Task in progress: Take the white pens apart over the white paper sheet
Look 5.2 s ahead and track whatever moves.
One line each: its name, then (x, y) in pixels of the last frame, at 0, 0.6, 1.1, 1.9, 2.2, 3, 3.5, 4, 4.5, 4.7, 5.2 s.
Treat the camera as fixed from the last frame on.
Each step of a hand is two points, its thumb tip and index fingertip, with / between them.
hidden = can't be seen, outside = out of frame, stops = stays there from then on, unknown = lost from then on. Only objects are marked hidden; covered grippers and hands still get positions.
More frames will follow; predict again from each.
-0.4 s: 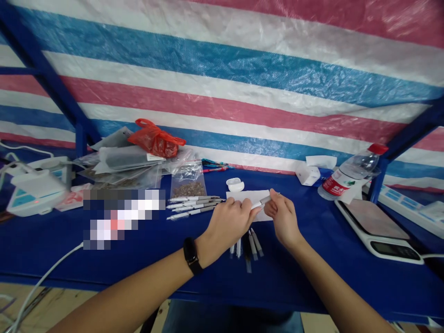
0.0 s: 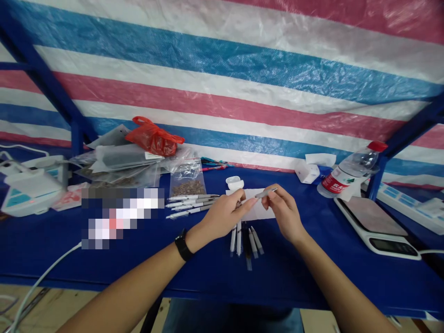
left hand: (256, 199)/(241, 209) (257, 204)/(245, 216) (252, 203)/(247, 206) (250, 203)/(250, 200) (251, 203)/(250, 201) (256, 203)/(255, 210) (254, 203)/(247, 213) (254, 201)/(247, 215) (259, 200)/(254, 216) stops
right hand: (265, 191)/(266, 202) (266, 196)/(267, 193) (261, 194)/(264, 187) (264, 193)/(268, 185) (261, 194)/(264, 187) (260, 198)/(264, 193) (258, 198)/(259, 195) (256, 198)/(258, 197) (260, 201)/(259, 187) (258, 198)/(258, 196) (262, 201)/(263, 186)

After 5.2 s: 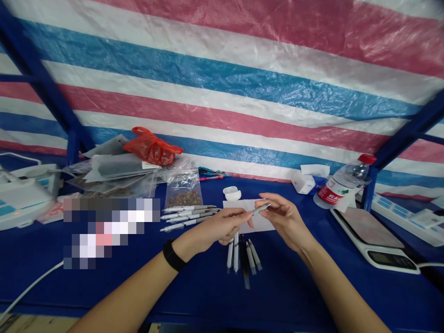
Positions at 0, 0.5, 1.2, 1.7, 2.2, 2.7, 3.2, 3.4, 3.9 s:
white pen: (250, 214) (241, 219) (239, 216) (231, 205) (230, 198) (228, 201) (228, 201) (232, 209) (238, 217)
gray pen grip section: hidden (275, 199) (265, 212) (270, 211) (264, 214) (252, 227) (240, 248) (243, 257) (243, 257)
black ink refill: hidden (258, 209) (254, 207) (247, 198) (245, 190) (242, 190) (242, 191) (246, 203) (251, 211)
left hand: (257, 211)/(250, 228) (251, 211)/(247, 228) (249, 208)/(244, 224) (241, 201)/(238, 216) (237, 196)/(234, 210) (235, 197)/(234, 207) (235, 197)/(234, 208) (241, 207)/(237, 218) (249, 217)/(243, 228)
right hand: (260, 212)/(260, 197) (274, 200)/(275, 189) (263, 203)/(259, 204) (263, 198)/(266, 205) (257, 204)/(258, 210) (243, 236)/(250, 232) (238, 235)/(242, 236) (262, 200)/(253, 203) (254, 207)/(257, 207)

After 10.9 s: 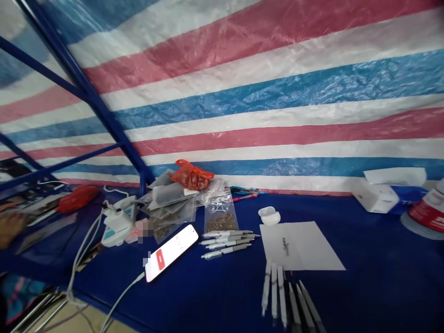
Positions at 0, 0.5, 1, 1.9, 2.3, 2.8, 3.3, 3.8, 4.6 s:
white pen: (226, 251) (228, 247) (239, 237) (286, 237) (285, 236) (282, 232) (280, 233) (281, 235) (275, 235)

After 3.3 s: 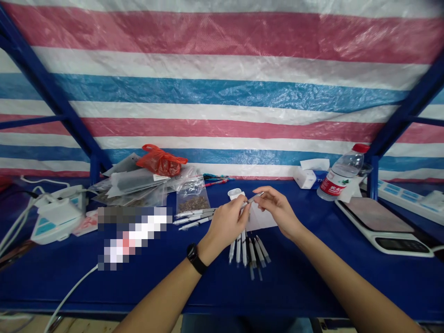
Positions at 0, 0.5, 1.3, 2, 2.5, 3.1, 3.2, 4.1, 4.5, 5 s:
white pen: (247, 203) (247, 205) (243, 206) (240, 206) (230, 198) (233, 202) (235, 206) (224, 238) (227, 244) (229, 247)
gray pen grip section: hidden hidden (265, 195) (264, 203) (262, 211) (262, 208) (260, 209) (266, 230) (267, 235) (266, 240)
black ink refill: hidden hidden (254, 199) (253, 200) (241, 191) (246, 194) (248, 199) (249, 236) (249, 250) (249, 255)
left hand: (246, 207)/(247, 209) (247, 208)/(247, 208) (245, 206)/(249, 207) (245, 206)/(249, 207) (231, 199)/(232, 202) (235, 202)/(236, 204) (239, 204)/(240, 209) (231, 222)/(233, 228) (237, 222)/(233, 229) (238, 219)/(230, 227)
right hand: (254, 198)/(255, 194) (256, 195)/(259, 194) (270, 187)/(273, 186) (262, 191)/(258, 196) (253, 207)/(258, 209) (253, 199)/(255, 203) (252, 198)/(252, 201) (244, 223)/(253, 227) (242, 225)/(252, 230) (244, 229)/(258, 233)

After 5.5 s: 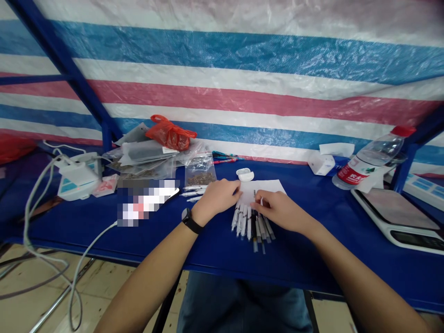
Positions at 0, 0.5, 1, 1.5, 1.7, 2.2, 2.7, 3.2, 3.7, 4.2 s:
white pen: (194, 199) (219, 193) (221, 192) (240, 185) (258, 189) (272, 187) (266, 185) stops
left hand: (238, 192)/(234, 196) (207, 198)/(211, 194) (210, 197)/(213, 195) (233, 193)/(232, 192) (256, 192)/(257, 192) (271, 188)/(264, 202) (265, 184)/(264, 197) (267, 189)/(261, 197) (266, 187)/(260, 195) (264, 187)/(257, 194)
right hand: (251, 204)/(259, 209) (260, 190)/(266, 197) (259, 191)/(264, 199) (254, 185)/(260, 203) (264, 176)/(268, 202) (271, 176)/(273, 196) (269, 176)/(266, 170) (269, 178)/(267, 168) (275, 176)/(274, 163) (269, 176)/(271, 169)

